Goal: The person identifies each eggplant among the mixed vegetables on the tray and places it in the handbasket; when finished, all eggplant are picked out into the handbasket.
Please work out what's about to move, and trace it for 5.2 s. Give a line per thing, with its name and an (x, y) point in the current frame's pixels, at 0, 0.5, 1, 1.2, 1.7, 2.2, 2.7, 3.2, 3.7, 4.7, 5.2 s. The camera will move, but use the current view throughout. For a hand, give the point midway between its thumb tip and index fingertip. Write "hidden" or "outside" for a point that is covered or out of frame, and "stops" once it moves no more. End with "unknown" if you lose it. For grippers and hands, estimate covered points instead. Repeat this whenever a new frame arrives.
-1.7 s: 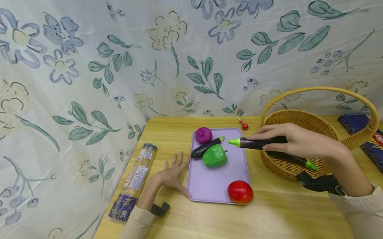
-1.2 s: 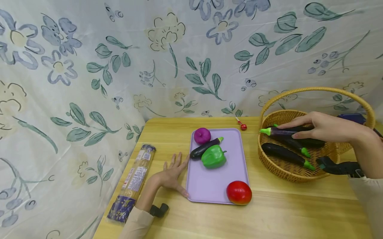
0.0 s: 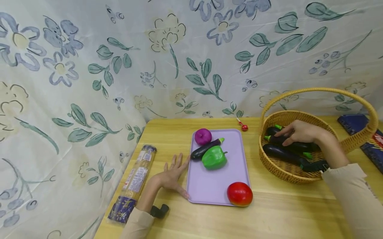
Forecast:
right hand: (283, 141) (285, 142) (285, 143) (285, 144) (285, 145) (285, 144) (285, 142) (265, 145) (229, 137) (220, 141) (221, 142)

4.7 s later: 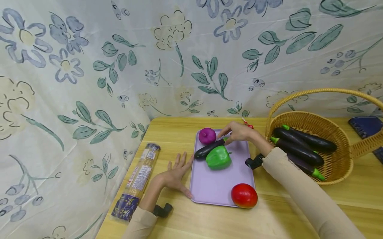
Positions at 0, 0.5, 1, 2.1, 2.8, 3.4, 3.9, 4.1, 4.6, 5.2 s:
dark purple eggplant with green stem: (209, 149) (210, 149) (210, 148) (210, 148) (215, 139) (233, 139) (276, 143) (292, 142) (300, 140) (297, 141)
right hand: (225, 142) (225, 143) (224, 143) (225, 144) (230, 136) (252, 138) (296, 144) (314, 145) (322, 144) (314, 145)

